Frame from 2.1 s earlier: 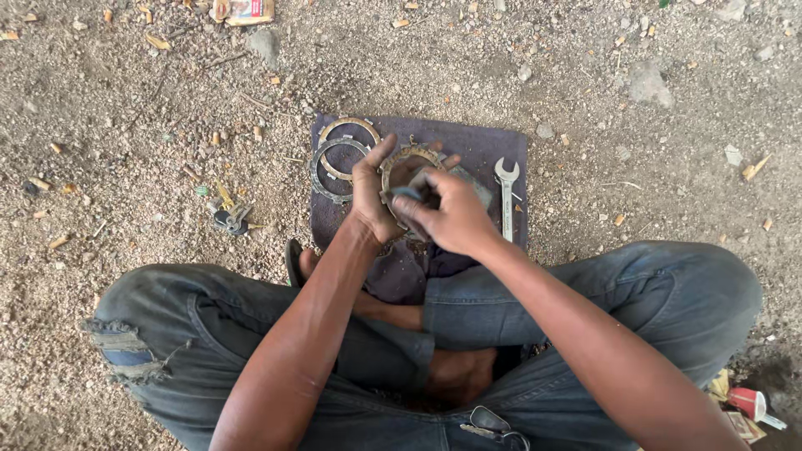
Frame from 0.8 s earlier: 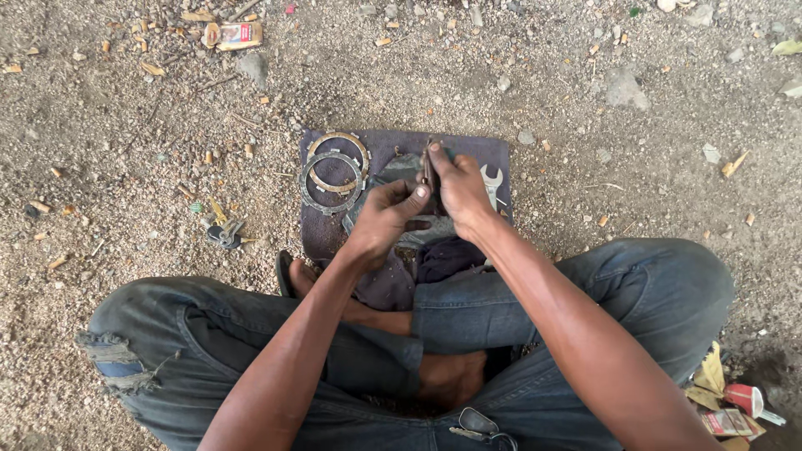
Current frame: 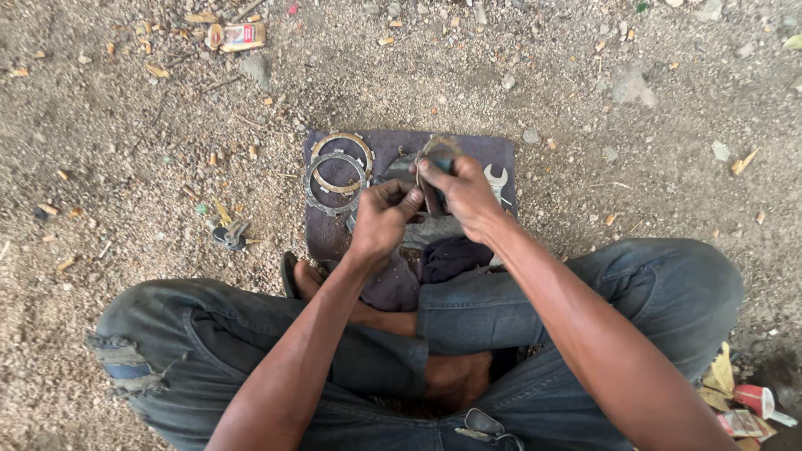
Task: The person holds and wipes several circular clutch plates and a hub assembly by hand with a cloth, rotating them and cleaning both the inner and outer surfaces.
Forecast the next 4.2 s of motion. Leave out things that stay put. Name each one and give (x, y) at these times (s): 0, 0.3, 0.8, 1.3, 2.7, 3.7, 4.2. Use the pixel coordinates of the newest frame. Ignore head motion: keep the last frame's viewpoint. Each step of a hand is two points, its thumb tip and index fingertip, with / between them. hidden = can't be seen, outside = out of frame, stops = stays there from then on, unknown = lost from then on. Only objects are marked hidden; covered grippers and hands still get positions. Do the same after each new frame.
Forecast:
brown toothed clutch plate: (439, 177) (446, 173) (415, 191) (413, 211) (405, 222) stops
small teal scraping pad: (441, 167) (439, 178) (446, 185) (450, 169) (444, 184) (435, 182) (426, 173)
left hand: (422, 190)/(428, 196) (419, 191)/(431, 195) (392, 166)/(410, 163) (407, 173)/(417, 185) (403, 197)/(410, 193) (401, 195)/(406, 199) (401, 193)/(409, 193)
right hand: (422, 164)/(415, 172) (421, 174)/(417, 173) (440, 158)/(432, 159) (431, 178)/(427, 170) (422, 192)/(427, 188) (421, 193)/(426, 190) (411, 182)/(435, 192)

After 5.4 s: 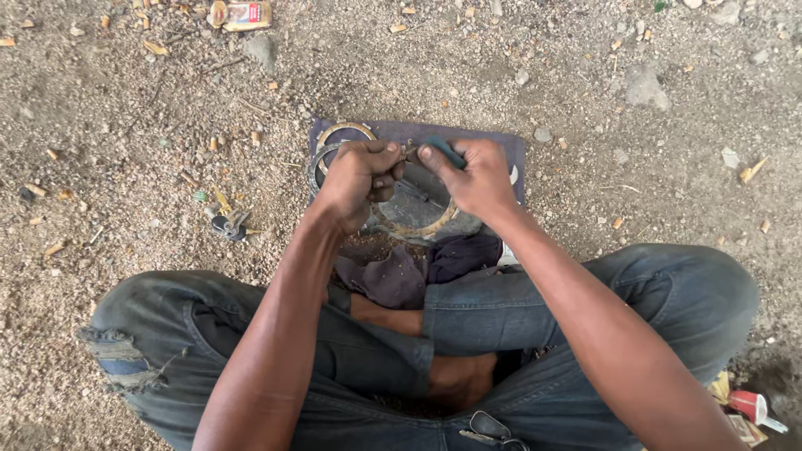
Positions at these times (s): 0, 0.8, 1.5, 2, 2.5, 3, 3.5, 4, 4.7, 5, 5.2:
brown toothed clutch plate: (415, 194) (418, 198) (407, 194) (428, 196) (433, 198) (436, 203) (434, 203) (441, 200) (441, 192) stops
small teal scraping pad: (444, 152) (446, 159) (453, 166) (464, 153) (468, 159) (434, 185) (446, 173) stops
left hand: (395, 144)/(398, 164) (399, 151)/(408, 172) (386, 145)/(395, 164) (397, 163)/(411, 166) (405, 154)/(412, 167) (407, 167)/(424, 171) (404, 164)/(412, 172) (409, 165)/(421, 167) (408, 162)/(421, 164) (408, 161)/(421, 165) (402, 159)/(414, 167)
right hand: (424, 155)/(432, 171) (424, 166)/(433, 172) (433, 175)/(431, 165) (442, 157)/(444, 166) (446, 156)/(449, 153) (417, 183)/(421, 178) (423, 165)/(432, 163) (425, 161)/(432, 160) (432, 160)/(443, 170) (431, 168)/(431, 173) (430, 167)/(428, 173)

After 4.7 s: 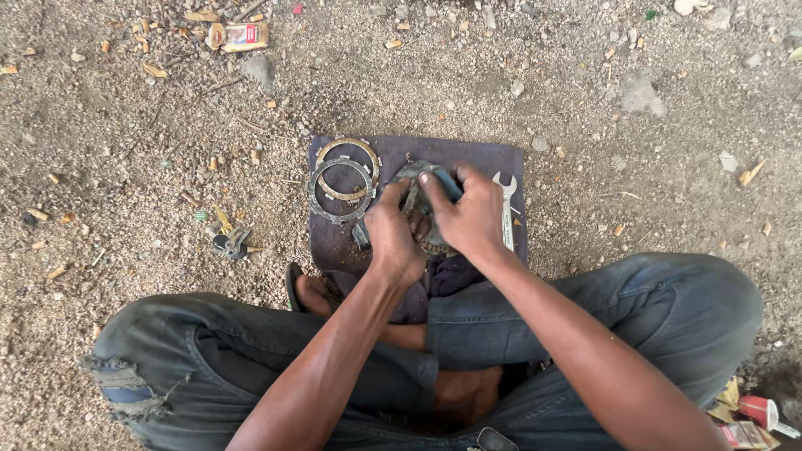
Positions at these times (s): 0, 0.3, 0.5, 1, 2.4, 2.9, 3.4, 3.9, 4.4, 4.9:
brown toothed clutch plate: (436, 210) (438, 210) (438, 208) (443, 208) (435, 212) (427, 214) (419, 217) (418, 222) stops
small teal scraping pad: (445, 183) (442, 185) (445, 186) (438, 192) (468, 168) (482, 168) (460, 180) (456, 185) (452, 180) (435, 179)
left hand: (403, 181)/(416, 183) (402, 180)/(416, 184) (397, 178)/(409, 186) (402, 187)/(412, 189) (393, 185)/(405, 186) (396, 168)/(409, 182) (397, 168)/(408, 186) (402, 174)/(408, 191) (401, 178)/(409, 188) (398, 176)/(402, 192)
right hand: (426, 179)/(438, 187) (426, 186)/(427, 190) (425, 185)/(423, 191) (419, 190)/(421, 199) (445, 163)/(456, 166) (460, 173)/(463, 174) (438, 187)/(444, 188) (434, 192)/(445, 194) (430, 190)/(450, 208) (424, 189)/(452, 205)

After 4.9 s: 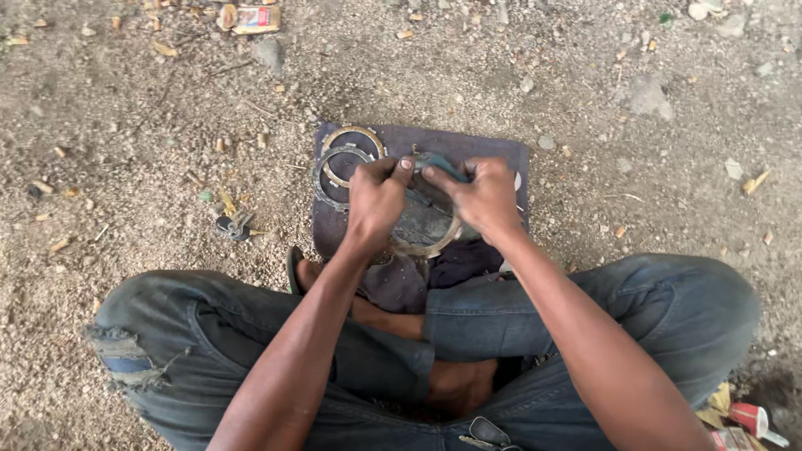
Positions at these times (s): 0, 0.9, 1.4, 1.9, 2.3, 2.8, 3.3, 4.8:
brown toothed clutch plate: (420, 212) (407, 211) (419, 216) (431, 216) (424, 218) (413, 212) (424, 214) (436, 195)
small teal scraping pad: (441, 167) (451, 179) (449, 174) (457, 168) (462, 175) (456, 174) (465, 170) (456, 171)
left hand: (405, 161)/(407, 178) (395, 162)/(397, 175) (403, 165)/(409, 180) (415, 171)/(417, 182) (407, 172)/(414, 183) (399, 161)/(405, 176) (407, 164)/(415, 186) (418, 178)/(433, 159)
right hand: (430, 176)/(457, 194) (428, 183)/(431, 185) (429, 180)/(450, 198) (431, 169)/(447, 178) (437, 182)/(444, 184) (431, 179)/(438, 181) (444, 180)/(447, 185) (437, 171)/(435, 170)

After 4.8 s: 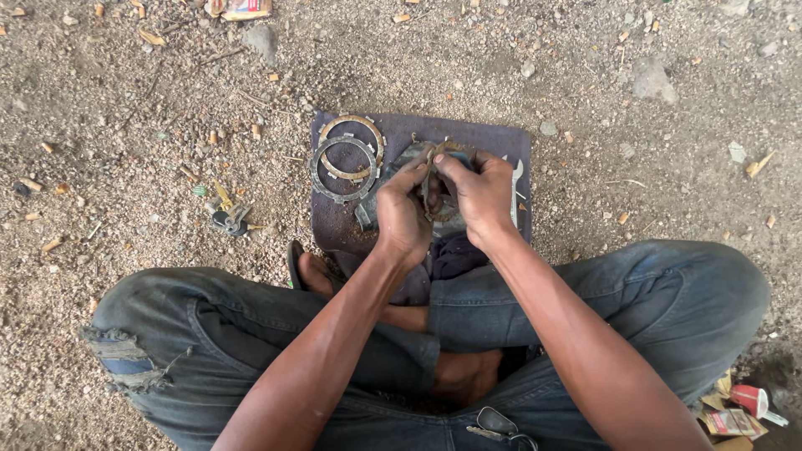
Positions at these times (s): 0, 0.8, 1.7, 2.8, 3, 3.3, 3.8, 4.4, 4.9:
brown toothed clutch plate: (439, 185) (439, 184) (439, 185) (455, 197) (451, 199) (439, 199) stops
small teal scraping pad: (459, 160) (460, 160) (457, 160) (487, 149) (475, 151) (468, 151) (443, 180) (459, 160) (440, 184)
left hand: (420, 168)/(435, 148) (424, 174)/(440, 152) (423, 171)/(440, 150) (420, 164)/(448, 178) (421, 155)/(457, 173) (415, 160)/(444, 175) (406, 169)/(432, 169) stops
right hand: (439, 161)/(437, 160) (437, 166)/(435, 166) (435, 167)/(438, 168) (467, 155)/(465, 147) (456, 159)/(455, 156) (446, 155)/(449, 145) (428, 181)/(421, 176) (440, 157)/(438, 151) (424, 183)/(421, 175)

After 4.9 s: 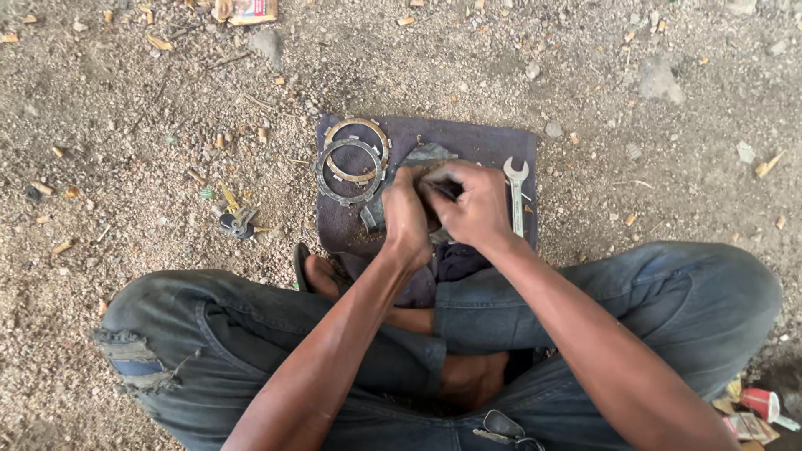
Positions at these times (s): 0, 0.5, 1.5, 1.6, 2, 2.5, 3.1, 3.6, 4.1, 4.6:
brown toothed clutch plate: (439, 202) (438, 206) (442, 205) (445, 203) (453, 215) (416, 204) (378, 206) (391, 202) stops
small teal scraping pad: (445, 188) (454, 178) (449, 186) (461, 172) (483, 160) (454, 172) (448, 181) (462, 179) (448, 191) (442, 189)
left hand: (408, 173)/(436, 171) (409, 176)/(436, 174) (410, 174)/(437, 173) (415, 173)/(438, 182) (431, 166)/(442, 181) (409, 163)/(401, 160) (391, 170)/(384, 163) (418, 170)/(401, 146) (424, 240)/(408, 158) (425, 239)/(406, 158)
right hand: (430, 187)/(427, 179) (436, 176)/(432, 172) (438, 189)/(434, 182) (440, 167)/(440, 169) (462, 167)/(459, 160) (435, 175)/(442, 169) (438, 191)/(443, 177) (448, 181)/(458, 168) (430, 192)/(440, 189) (426, 196)/(435, 193)

